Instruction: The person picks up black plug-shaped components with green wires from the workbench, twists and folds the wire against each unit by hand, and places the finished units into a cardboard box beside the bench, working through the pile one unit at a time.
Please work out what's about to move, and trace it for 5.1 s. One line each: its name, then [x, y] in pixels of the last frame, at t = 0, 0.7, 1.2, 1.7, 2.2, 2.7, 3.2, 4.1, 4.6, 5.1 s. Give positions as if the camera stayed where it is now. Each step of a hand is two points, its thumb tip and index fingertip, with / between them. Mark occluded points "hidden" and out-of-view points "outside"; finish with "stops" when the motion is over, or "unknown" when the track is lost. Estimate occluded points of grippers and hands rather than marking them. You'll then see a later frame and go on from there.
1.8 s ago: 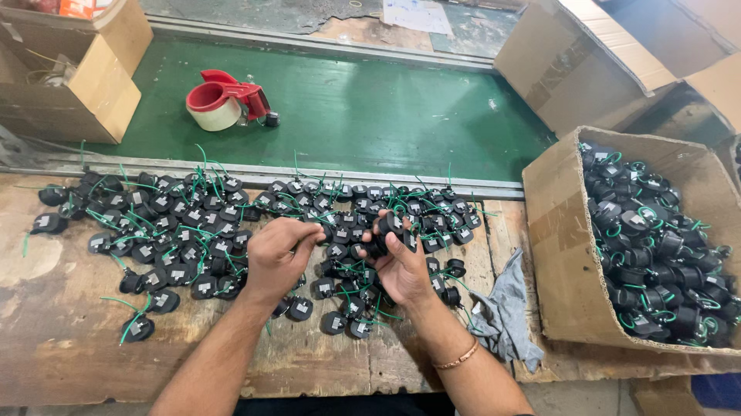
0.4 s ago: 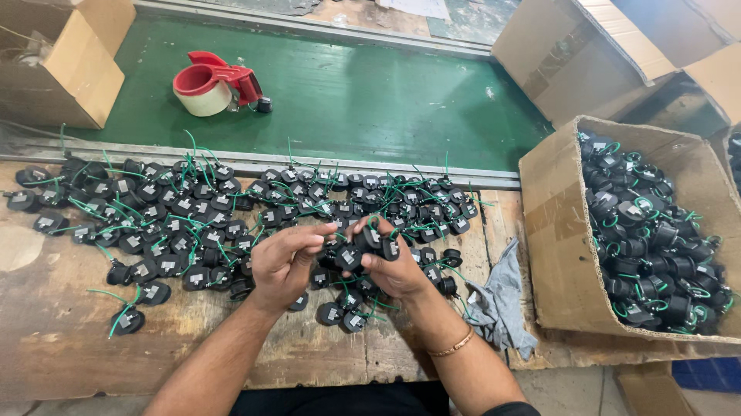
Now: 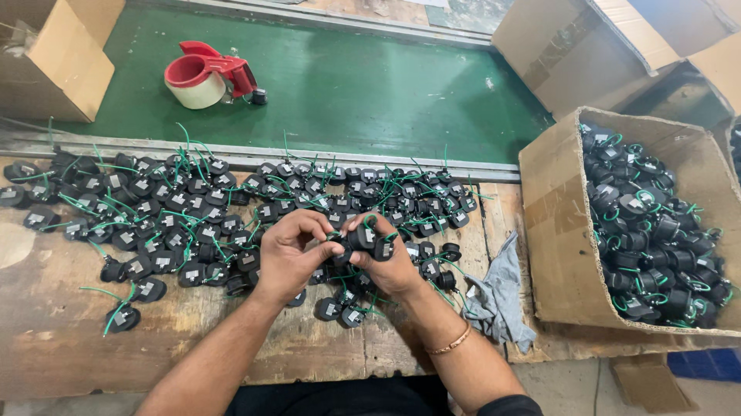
bunch of black plug units with green wires: [370, 242] [438, 199] [633, 171] hidden hidden hidden hidden hidden hidden hidden
black plug unit with green wire: [343, 247] [417, 203] hidden hidden hidden hidden hidden hidden hidden hidden
black plug unit with green wire: hidden hidden hidden hidden hidden [346, 261] [350, 260] [384, 228] [385, 227] [389, 225]
left hand: [341, 247]/[324, 240] [349, 248]/[339, 232] [348, 259]/[346, 252] [347, 251]/[347, 244] [329, 235]/[328, 230] [338, 255]/[341, 244] [352, 256]/[330, 252] [331, 237]/[332, 211] [343, 265]/[349, 243] [333, 266]/[344, 254]
right hand: [350, 259]/[353, 229] [436, 207]/[443, 181] [678, 165]/[653, 148] [618, 150]/[657, 142] [366, 240]/[370, 198] [344, 281]/[343, 246] [341, 275]/[339, 244] [365, 232]/[368, 200] [367, 232]/[368, 202] [371, 229]/[370, 203]

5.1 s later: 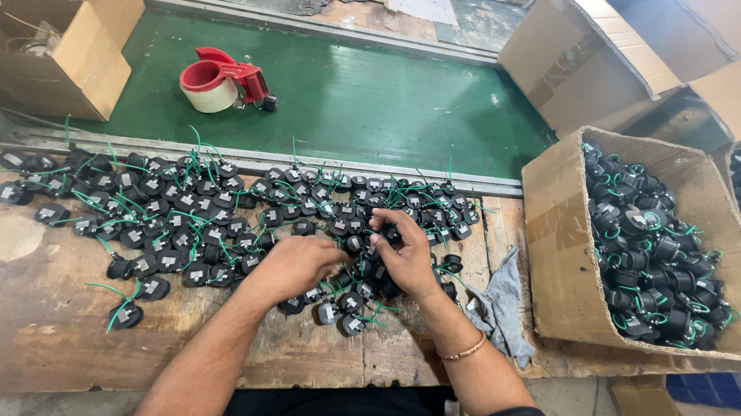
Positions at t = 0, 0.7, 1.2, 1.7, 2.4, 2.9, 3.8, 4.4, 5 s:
black plug unit with green wire: hidden hidden [349, 268] [348, 268] [380, 250] [391, 236] hidden hidden hidden
black plug unit with green wire: hidden hidden hidden hidden hidden hidden [362, 256] [356, 247] [370, 240]
left hand: [334, 273]/[346, 262] [327, 246]/[335, 236] [340, 251]/[342, 244] [351, 258]/[331, 252] [338, 306]/[347, 287] [320, 232]/[331, 225] [346, 261]/[344, 249] [338, 260]/[326, 246] [318, 240]/[325, 217]
right hand: [373, 238]/[374, 212] [370, 244]/[373, 213] [341, 283]/[346, 252] [345, 276]/[351, 251] [361, 257]/[375, 236] [373, 243]/[387, 202] [352, 271]/[355, 243] [351, 264]/[357, 236] [357, 257]/[374, 230]

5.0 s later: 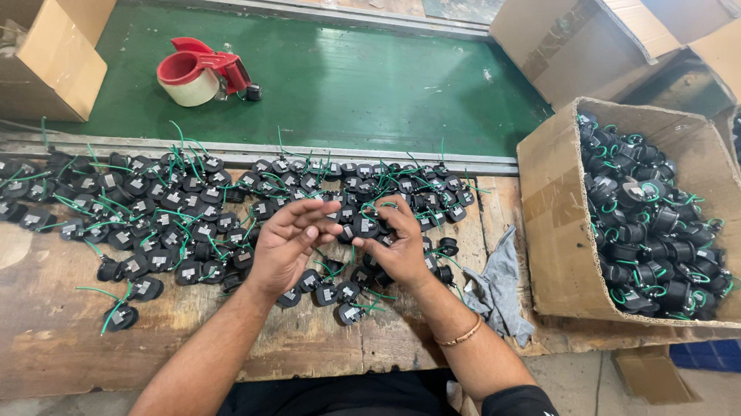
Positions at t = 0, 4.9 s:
left hand: [313, 229]/[319, 206] [484, 412]/[550, 407]
right hand: [353, 244]/[369, 216] [433, 208]/[440, 201]

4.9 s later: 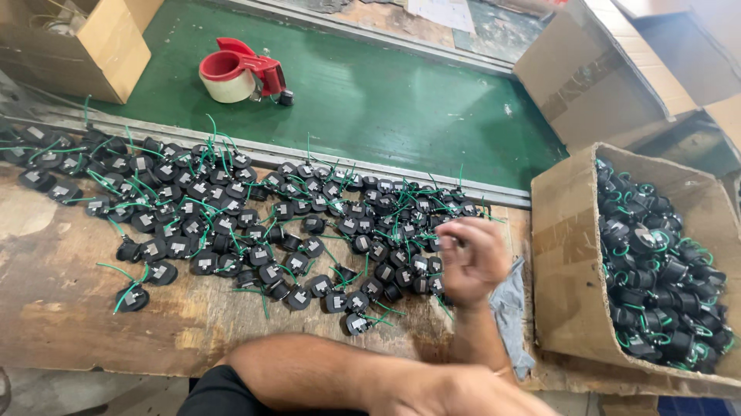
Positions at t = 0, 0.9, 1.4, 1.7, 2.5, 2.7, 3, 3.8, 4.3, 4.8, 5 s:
black plug unit with green wire: hidden hidden [373, 230] [377, 243] [378, 249] [380, 250] [389, 258] [387, 250] hidden hidden hidden
black plug unit with green wire: hidden hidden hidden hidden hidden hidden hidden [327, 209] [366, 256] stops
left hand: outside [306, 173]/[300, 141] [366, 207]/[368, 198] [377, 224]/[382, 212] [381, 238]/[378, 226] [379, 239]/[377, 228] [281, 178]/[278, 165] [325, 198]/[328, 191] [354, 236]/[376, 228] [373, 247]/[361, 232] [351, 236]/[345, 220]
right hand: [446, 231]/[454, 225] [368, 246]/[369, 243] [367, 255]/[384, 218] [363, 257]/[367, 238] [371, 253]/[375, 237] [371, 255]/[377, 234] [368, 251]/[382, 242] [364, 253]/[379, 221] [351, 270]/[358, 245] [352, 263]/[361, 240] [354, 265]/[363, 245]

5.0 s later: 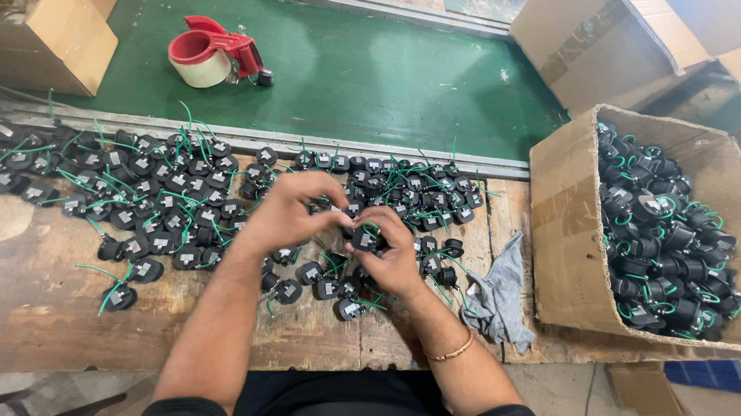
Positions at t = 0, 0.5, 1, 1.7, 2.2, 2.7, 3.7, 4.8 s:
black plug unit with green wire: hidden hidden [354, 241] [359, 244] [383, 242] [388, 238] [383, 248] [520, 246]
black plug unit with green wire: hidden hidden hidden hidden hidden hidden [360, 235] [516, 218]
left hand: [344, 219]/[337, 203] [282, 171]/[286, 164] [362, 218]/[369, 209] [360, 227]/[350, 216] [283, 182]/[281, 175] [276, 169]/[273, 166] [353, 223]/[366, 216] [317, 166]/[304, 159]
right hand: [351, 248]/[358, 227] [358, 232]/[351, 221] [340, 259]/[350, 233] [347, 256]/[355, 232] [352, 248]/[374, 236] [356, 242]/[377, 230] [349, 255]/[361, 222] [487, 209]/[512, 206]

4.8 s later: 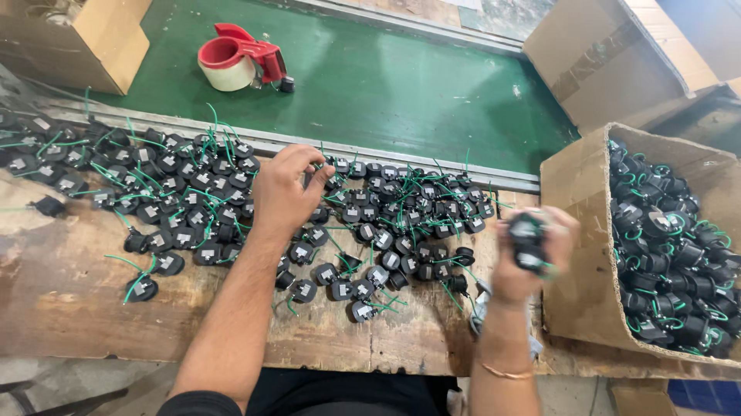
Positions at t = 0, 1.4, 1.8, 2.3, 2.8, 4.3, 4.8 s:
black plug unit with green wire: [310, 177] hidden [385, 231] [386, 237] [411, 221] hidden hidden
black plug unit with green wire: hidden hidden [341, 290] [341, 290] [341, 280] [377, 252] [406, 227]
left hand: [332, 171]/[320, 164] [380, 217]/[388, 209] [377, 230]/[379, 221] [364, 243]/[349, 219] [347, 268]/[348, 260] [367, 265]/[356, 238] [299, 341]/[325, 313]
right hand: [498, 220]/[522, 218] [368, 243]/[371, 223] [371, 241]/[377, 211] [371, 243]/[381, 211] [397, 224]/[401, 199] [363, 259]/[366, 235] [384, 235]/[396, 218]

